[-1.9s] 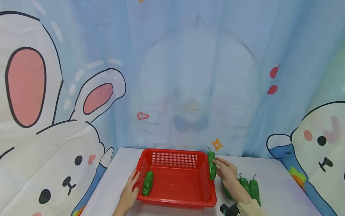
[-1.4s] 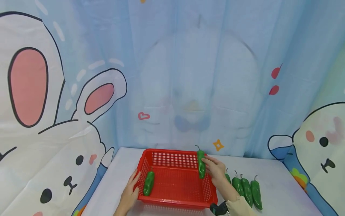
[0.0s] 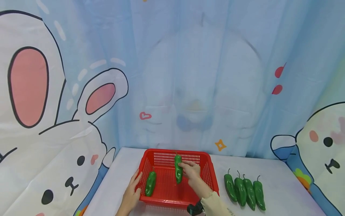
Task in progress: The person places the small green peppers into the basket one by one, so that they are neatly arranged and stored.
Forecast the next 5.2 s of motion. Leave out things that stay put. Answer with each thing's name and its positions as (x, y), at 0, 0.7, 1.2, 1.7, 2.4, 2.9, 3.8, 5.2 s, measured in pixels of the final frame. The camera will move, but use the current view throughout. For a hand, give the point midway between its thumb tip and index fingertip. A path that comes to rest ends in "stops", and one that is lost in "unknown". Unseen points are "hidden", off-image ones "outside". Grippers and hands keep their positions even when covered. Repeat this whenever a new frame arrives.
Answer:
small green pepper: (178, 169) (171, 173) (167, 180) (161, 184) (160, 184) stops
right hand: (190, 160) (183, 166) (179, 171) (173, 176) (172, 178) (172, 179) (171, 180) (169, 171)

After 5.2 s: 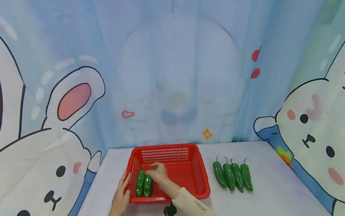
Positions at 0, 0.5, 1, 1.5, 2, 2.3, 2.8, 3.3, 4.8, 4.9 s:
right hand: (158, 168) (171, 160) (214, 153) (248, 159) (258, 161) (260, 160) (259, 164) (252, 167) stops

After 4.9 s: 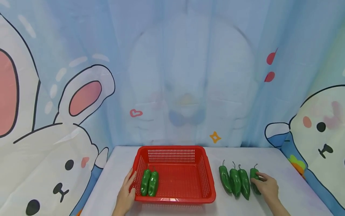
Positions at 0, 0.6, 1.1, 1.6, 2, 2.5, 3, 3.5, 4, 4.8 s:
small green pepper: (256, 181) (255, 178) (250, 170) (239, 167) (231, 164) (222, 163) (212, 163) (199, 164) (185, 166) (177, 170)
right hand: (261, 174) (263, 170) (260, 162) (249, 159) (242, 157) (232, 157) (222, 157) (210, 157) (198, 158) (188, 162)

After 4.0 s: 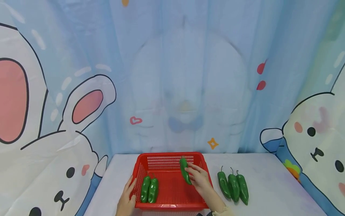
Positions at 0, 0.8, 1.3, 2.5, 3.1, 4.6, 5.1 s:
small green pepper: (185, 171) (176, 176) (168, 177) (162, 184) (162, 185) (168, 188) (168, 188)
right hand: (197, 163) (188, 168) (179, 170) (172, 177) (172, 179) (177, 171) (177, 168)

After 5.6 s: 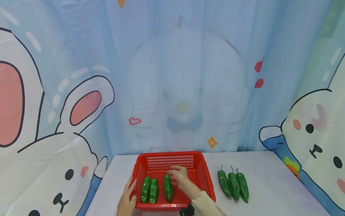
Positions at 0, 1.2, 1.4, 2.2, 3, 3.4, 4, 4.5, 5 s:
right hand: (178, 167) (195, 160) (198, 160) (208, 158) (221, 158) (229, 160) (238, 163) (246, 165) (251, 169)

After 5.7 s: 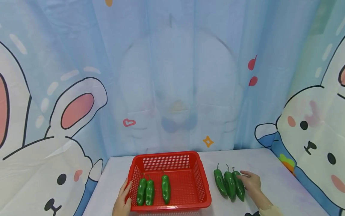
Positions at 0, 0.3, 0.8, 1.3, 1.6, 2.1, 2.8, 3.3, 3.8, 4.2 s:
small green pepper: (239, 185) (239, 185) (238, 185) (238, 185) (238, 184) (238, 184) (232, 180) (228, 179) (217, 176) (207, 175)
right hand: (248, 172) (248, 174) (247, 175) (246, 175) (248, 175) (249, 173) (243, 166) (238, 164) (229, 162) (220, 160)

